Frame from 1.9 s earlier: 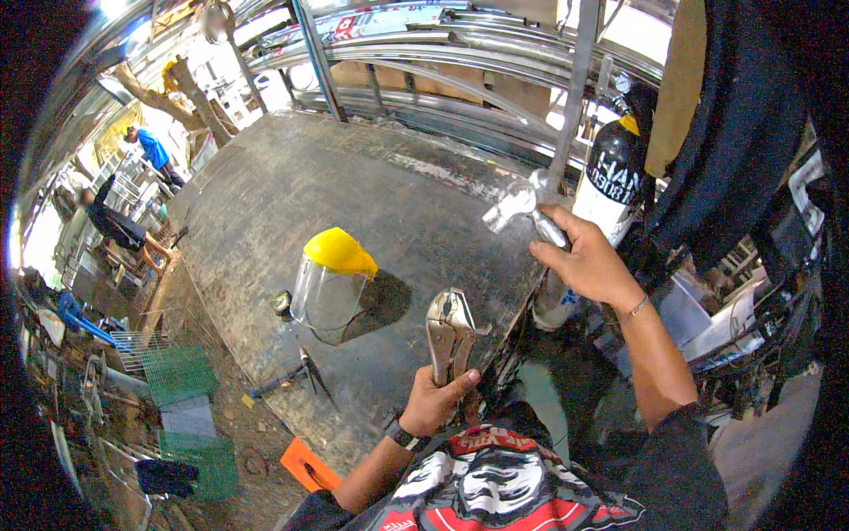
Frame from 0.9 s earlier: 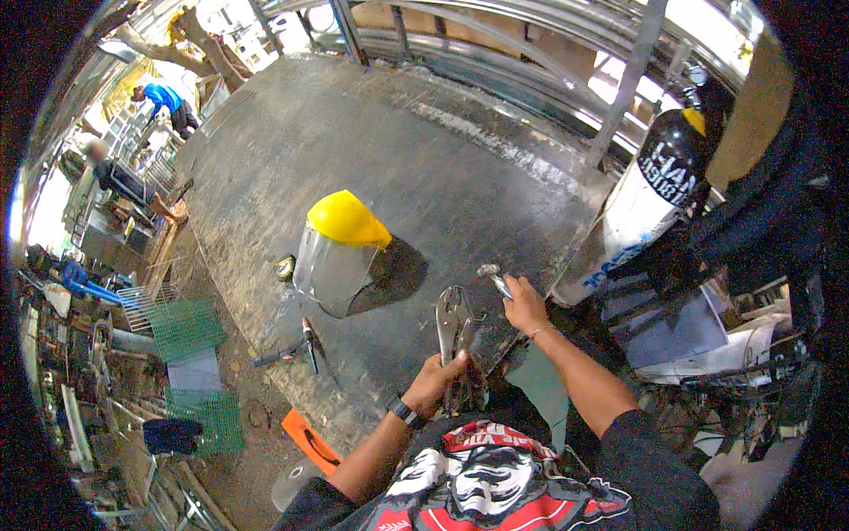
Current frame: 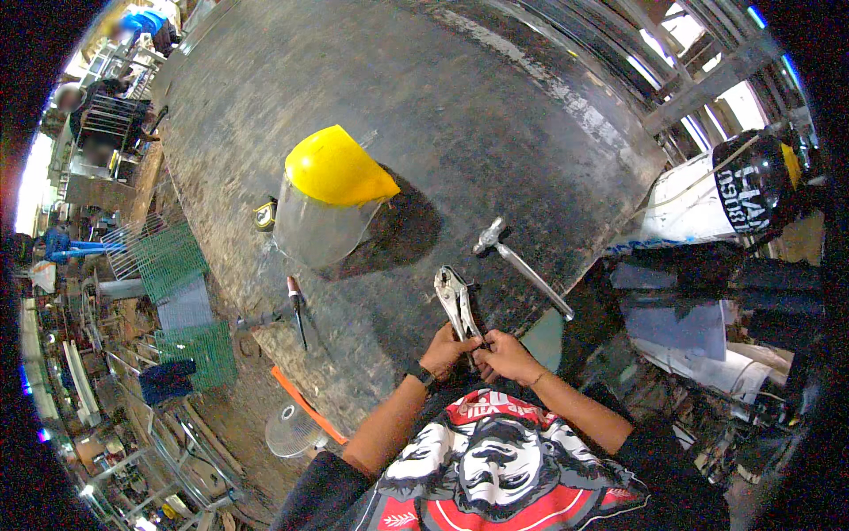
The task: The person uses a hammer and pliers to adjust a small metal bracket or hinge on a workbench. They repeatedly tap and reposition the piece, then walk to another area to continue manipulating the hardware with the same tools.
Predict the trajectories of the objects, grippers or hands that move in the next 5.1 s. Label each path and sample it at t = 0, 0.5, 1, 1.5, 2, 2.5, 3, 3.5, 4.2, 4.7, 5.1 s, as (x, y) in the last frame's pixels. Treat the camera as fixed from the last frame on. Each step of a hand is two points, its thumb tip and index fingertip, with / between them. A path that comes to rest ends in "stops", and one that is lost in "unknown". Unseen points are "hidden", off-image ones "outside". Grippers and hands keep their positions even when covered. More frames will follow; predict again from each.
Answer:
locking pliers: (458, 308) (444, 303) (411, 301) (416, 323) (416, 323) (416, 323) (416, 323) (405, 305) (536, 475) (565, 506) outside
small bent metal bracket: (471, 283) (461, 272) (461, 272) (498, 297) (531, 344) (513, 360) (403, 312) (381, 317) (414, 323) (516, 376) (534, 389)
left hand: (481, 337)/(476, 328) (461, 327)/(453, 321) (412, 316)/(398, 313) (491, 305)/(493, 296) (518, 354)/(530, 354) (501, 362)/(509, 369) (399, 315)/(407, 310) (374, 326)/(384, 316) (402, 341)/(417, 332) (508, 412)/(517, 378) (525, 427)/(542, 391)
right hand: (474, 354)/(477, 348) (482, 340)/(492, 340) (469, 294)/(477, 279) (494, 332)/(494, 321) (557, 349)/(553, 323) (553, 329)/(552, 310) (476, 315)/(482, 297) (407, 331)/(434, 288) (573, 372)/(512, 350) (573, 420)/(536, 395) (593, 492)/(572, 460)

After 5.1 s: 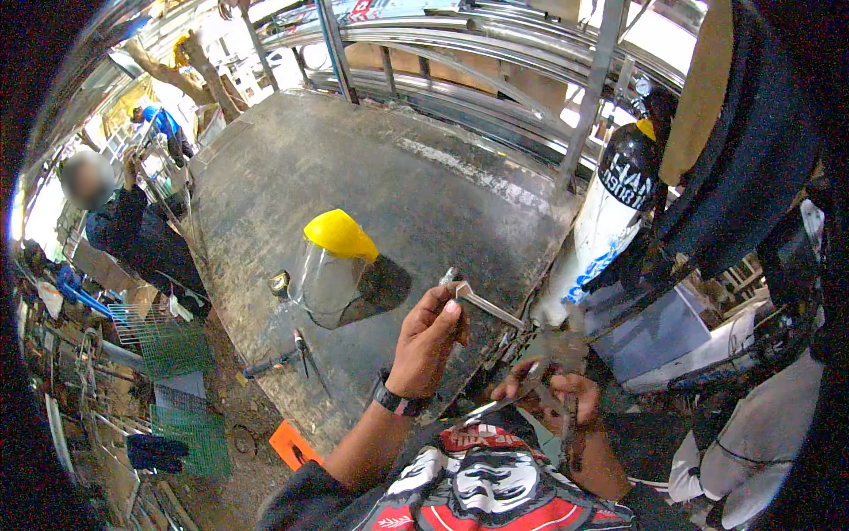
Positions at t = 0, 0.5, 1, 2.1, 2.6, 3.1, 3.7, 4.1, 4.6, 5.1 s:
locking pliers: (552, 378) (528, 356) (525, 356) (542, 350) (521, 361) (526, 356) (517, 359) stops
small bent metal bracket: (460, 291) (496, 307) (492, 313) (459, 301) (449, 301) (445, 315) (476, 339) (487, 340) (490, 333) (489, 333)
left hand: (457, 302)/(465, 287) (489, 319)/(500, 300) (490, 329)/(496, 305) (450, 297)/(462, 290) (439, 304)/(446, 289) (414, 320)/(435, 313) (458, 358)/(467, 326) (464, 363)/(480, 330) (485, 344)/(489, 320) (491, 345)/(497, 330)
right hand: (559, 379)/(522, 353) (512, 391)/(490, 356) (510, 396)/(488, 364) (530, 374)/(509, 355) (503, 395)/(489, 368) (504, 388)/(491, 359) (506, 395)/(498, 365) (515, 399)/(502, 373) (507, 390)/(499, 377) (496, 397)/(488, 376)

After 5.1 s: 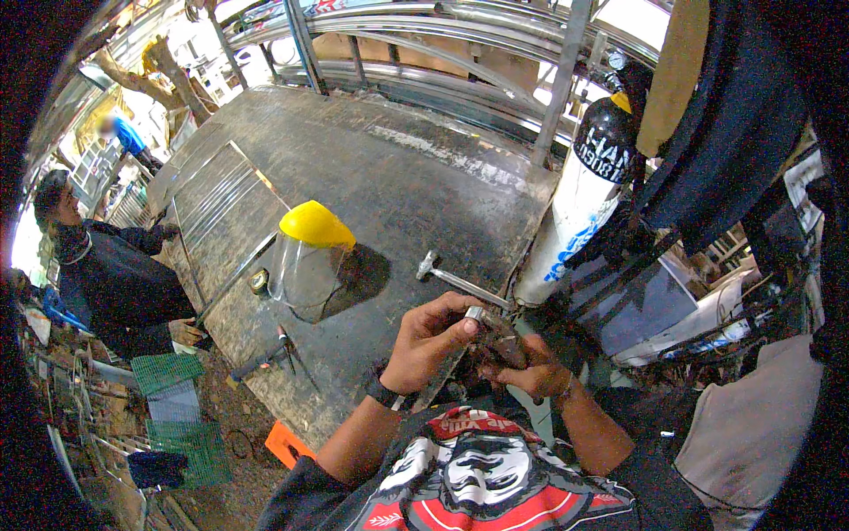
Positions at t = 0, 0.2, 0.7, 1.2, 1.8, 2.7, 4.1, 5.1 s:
steel ball-peen hammer: (464, 284) (464, 284) (464, 284) (464, 284) (464, 284) (450, 259) (492, 201) (496, 221)
locking pliers: (501, 341) (500, 345) (500, 352) (502, 350) (506, 319) (432, 297) (422, 288) (427, 293)
small bent metal bracket: (474, 315) (476, 322) (482, 328) (481, 331) (492, 281) (442, 265) (438, 255) (445, 261)
left hand: (475, 326)/(481, 311) (480, 334)/(484, 319) (483, 340)/(487, 323) (484, 343)/(487, 326) (470, 355)/(434, 313) (423, 318)/(413, 295) (398, 318)/(393, 291) (403, 319)/(399, 298)
right hand: (486, 379)/(477, 358) (484, 378)/(474, 354) (490, 377)/(472, 355) (482, 376)/(474, 359) (485, 321)/(479, 329) (461, 310)/(462, 281) (508, 282)/(507, 257) (511, 295)/(507, 269)

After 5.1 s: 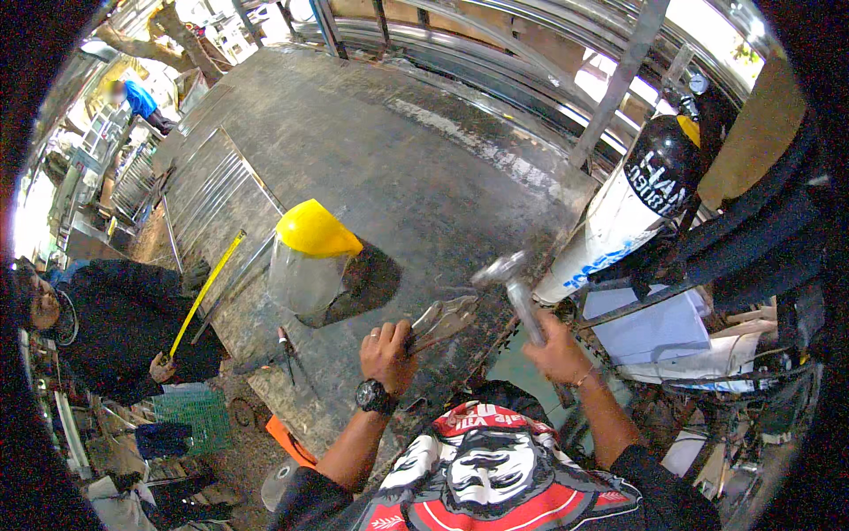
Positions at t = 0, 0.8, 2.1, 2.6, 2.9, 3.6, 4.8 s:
steel ball-peen hammer: (525, 313) (541, 303) (526, 312) (523, 313) (556, 294) (551, 297) (493, 285)
small bent metal bracket: (459, 291) (448, 291) (450, 291) (446, 290) (448, 292) (450, 293) (434, 301)
left hand: (406, 350)/(404, 331) (397, 352)/(395, 332) (403, 344)/(403, 322) (402, 344)/(400, 323) (400, 345)/(399, 327) (400, 347)/(401, 325) (438, 356)/(420, 348)
right hand: (526, 343)/(526, 309) (532, 338)/(531, 306) (536, 345)/(533, 308) (534, 347)/(533, 312) (550, 328)/(549, 293) (543, 332)/(540, 297) (490, 302)/(498, 282)

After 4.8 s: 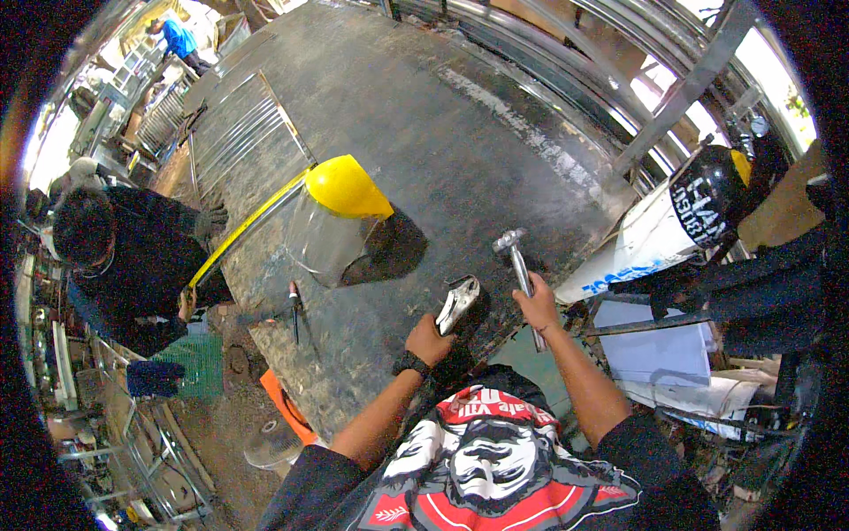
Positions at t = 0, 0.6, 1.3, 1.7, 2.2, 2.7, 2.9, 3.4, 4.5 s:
steel ball-peen hammer: (523, 276) (513, 248) (518, 254) stops
locking pliers: (455, 308) (457, 315) (469, 310) (495, 285) (473, 275) stops
small bent metal bracket: (459, 280) (448, 289) (453, 293) (442, 290) (437, 288) (393, 372) (372, 412) (356, 446) (348, 443)
left hand: (452, 336)/(435, 324) (450, 338)/(442, 339) (472, 337)/(464, 331) (438, 320)/(427, 303) (432, 296)/(429, 283) (396, 381)/(378, 380) (377, 418)/(359, 420) (360, 449)/(347, 452) (355, 448)/(344, 450)
right hand: (515, 293)/(527, 274) (507, 276)/(515, 265) (471, 343)/(475, 333) (505, 308)/(511, 301) (501, 290)/(497, 265) (412, 361)/(403, 350) (391, 400)/(381, 389) (366, 437)/(357, 431) (360, 435)/(348, 428)

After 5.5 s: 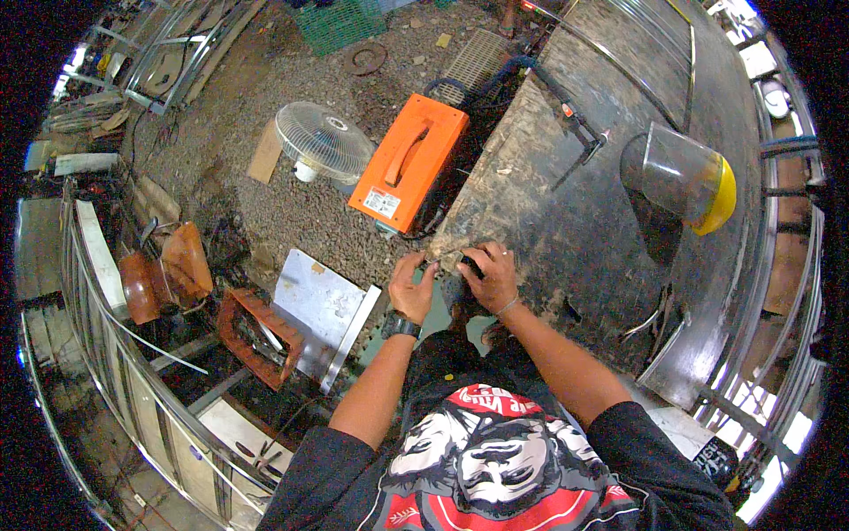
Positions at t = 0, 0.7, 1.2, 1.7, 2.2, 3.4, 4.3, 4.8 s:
right hand: (463, 266)/(467, 252) (452, 264)/(448, 247) (466, 264)/(470, 243) (464, 271)/(465, 257) (465, 255)/(460, 237) (461, 257)/(469, 255) (468, 264)/(472, 245) (465, 266)/(466, 248)

